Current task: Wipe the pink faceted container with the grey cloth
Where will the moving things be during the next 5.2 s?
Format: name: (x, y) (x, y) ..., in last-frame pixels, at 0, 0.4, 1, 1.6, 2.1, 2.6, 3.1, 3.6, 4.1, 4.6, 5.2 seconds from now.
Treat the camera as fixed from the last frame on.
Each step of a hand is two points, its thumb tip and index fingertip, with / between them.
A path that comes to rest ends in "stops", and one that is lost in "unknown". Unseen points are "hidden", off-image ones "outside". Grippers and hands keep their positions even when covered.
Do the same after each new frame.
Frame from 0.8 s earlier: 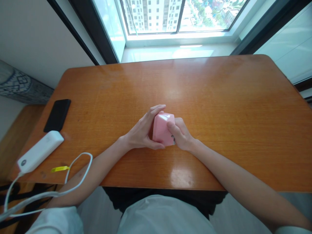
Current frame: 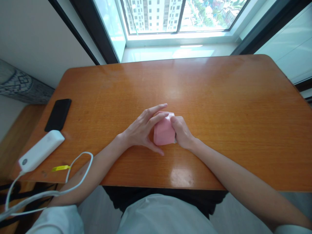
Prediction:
left hand: (162, 155)/(167, 114) (170, 147)/(168, 110) (168, 149)/(170, 114) (166, 149)/(168, 111) (163, 148)/(169, 117) (164, 152)/(165, 107) (168, 150)/(169, 111) (166, 148)/(170, 116) (164, 145)/(171, 119) (162, 153)/(167, 111) (163, 155)/(166, 110)
right hand: (170, 115)/(165, 131) (178, 113)/(168, 130) (177, 112)/(169, 129) (176, 111)/(168, 129) (176, 110)/(168, 129) (173, 115)/(169, 131) (176, 115)/(171, 131) (178, 112)/(171, 130) (176, 111)/(168, 128) (170, 116)/(169, 131) (169, 116)/(169, 131)

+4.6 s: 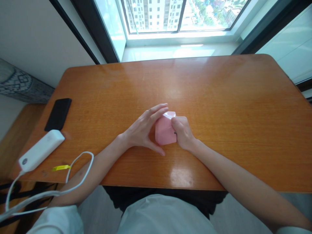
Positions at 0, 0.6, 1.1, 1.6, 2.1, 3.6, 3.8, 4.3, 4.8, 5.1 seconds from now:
left hand: (163, 153)/(168, 111) (164, 155)/(167, 110) (166, 148)/(167, 109) (169, 150)/(169, 111) (168, 150)/(170, 113) (166, 150)/(166, 107) (165, 143)/(170, 114) (164, 153)/(166, 108) (167, 149)/(167, 107) (166, 144)/(171, 114)
right hand: (171, 116)/(170, 131) (170, 116)/(170, 131) (169, 120)/(171, 132) (174, 118)/(171, 132) (177, 112)/(170, 128) (170, 119)/(172, 131) (171, 113)/(171, 129) (171, 115)/(171, 130) (170, 121)/(171, 133) (172, 114)/(170, 130)

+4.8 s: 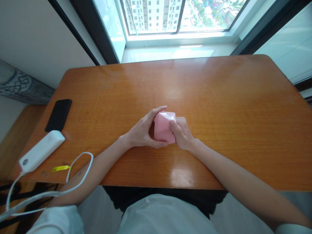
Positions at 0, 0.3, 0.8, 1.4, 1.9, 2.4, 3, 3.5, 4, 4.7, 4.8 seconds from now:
left hand: (166, 148)/(166, 107) (166, 144)/(170, 114) (165, 148)/(169, 114) (166, 148)/(169, 115) (166, 151)/(165, 106) (167, 147)/(167, 108) (167, 148)/(168, 112) (167, 149)/(169, 111) (166, 146)/(169, 112) (166, 149)/(167, 111) (164, 146)/(166, 110)
right hand: (169, 121)/(170, 133) (171, 114)/(170, 130) (170, 115)/(167, 129) (175, 112)/(168, 130) (176, 111)/(166, 128) (174, 118)/(170, 131) (173, 118)/(170, 131) (174, 115)/(170, 130) (172, 113)/(168, 129) (170, 121)/(168, 133) (164, 127)/(168, 135)

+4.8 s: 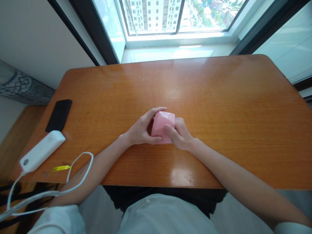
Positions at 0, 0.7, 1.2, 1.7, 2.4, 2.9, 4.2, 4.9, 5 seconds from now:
pink faceted container: (163, 127) (163, 127) (163, 127) (164, 125) (164, 126) (164, 125) (163, 117) (166, 119) (166, 119)
grey cloth: (174, 139) (173, 140) (174, 138) (175, 136) (175, 137) (174, 137) (175, 112) (175, 111) (174, 109)
left hand: (164, 145)/(166, 109) (163, 151)/(164, 106) (167, 143)/(166, 109) (169, 143)/(166, 107) (170, 144)/(166, 108) (169, 146)/(164, 105) (169, 135)/(159, 103) (164, 132)/(168, 114) (165, 133)/(167, 113)
right hand: (164, 126)/(168, 134) (165, 120)/(169, 133) (163, 128)/(168, 136) (170, 115)/(169, 129) (168, 125)/(169, 132) (163, 119)/(171, 129) (168, 109)/(162, 113) (170, 110)/(165, 116) (173, 108)/(167, 118)

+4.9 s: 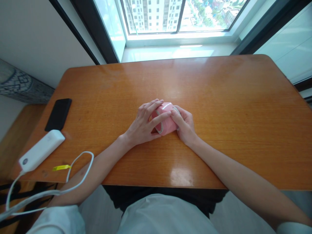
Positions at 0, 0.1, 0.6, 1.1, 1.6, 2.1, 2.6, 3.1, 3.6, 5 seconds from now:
grey cloth: (176, 110) (175, 109) (174, 123) hidden hidden hidden hidden (175, 116) (178, 118) (179, 125)
left hand: (164, 132)/(169, 114) (165, 132)/(168, 113) (167, 142)/(162, 109) (169, 140)/(167, 110) (166, 136)/(172, 119) (170, 147)/(162, 111) (168, 148)/(163, 108) (169, 145)/(163, 109) (165, 151)/(161, 103) (166, 143)/(165, 113)
right hand: (171, 109)/(166, 116) (174, 108)/(167, 117) (165, 128)/(164, 126) (175, 104)/(168, 115) (177, 103)/(161, 114) (172, 115)/(161, 118) (168, 114)/(164, 120) (172, 121)/(162, 118) (169, 119)/(163, 119) (175, 107)/(160, 117)

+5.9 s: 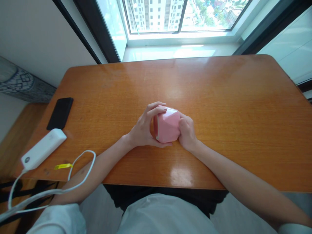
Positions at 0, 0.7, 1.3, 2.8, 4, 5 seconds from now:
grey cloth: hidden (181, 123) (178, 120) (176, 116) (181, 117) (177, 124)
left hand: (170, 148)/(164, 111) (169, 142)/(163, 105) (165, 140)/(162, 110) (169, 147)/(160, 99) (168, 136)/(172, 121) (160, 142)/(167, 110)
right hand: (180, 118)/(163, 117) (177, 107)/(166, 114) (165, 132)/(166, 123) (164, 114)/(171, 123) (167, 115)/(167, 116) (169, 125)/(173, 131)

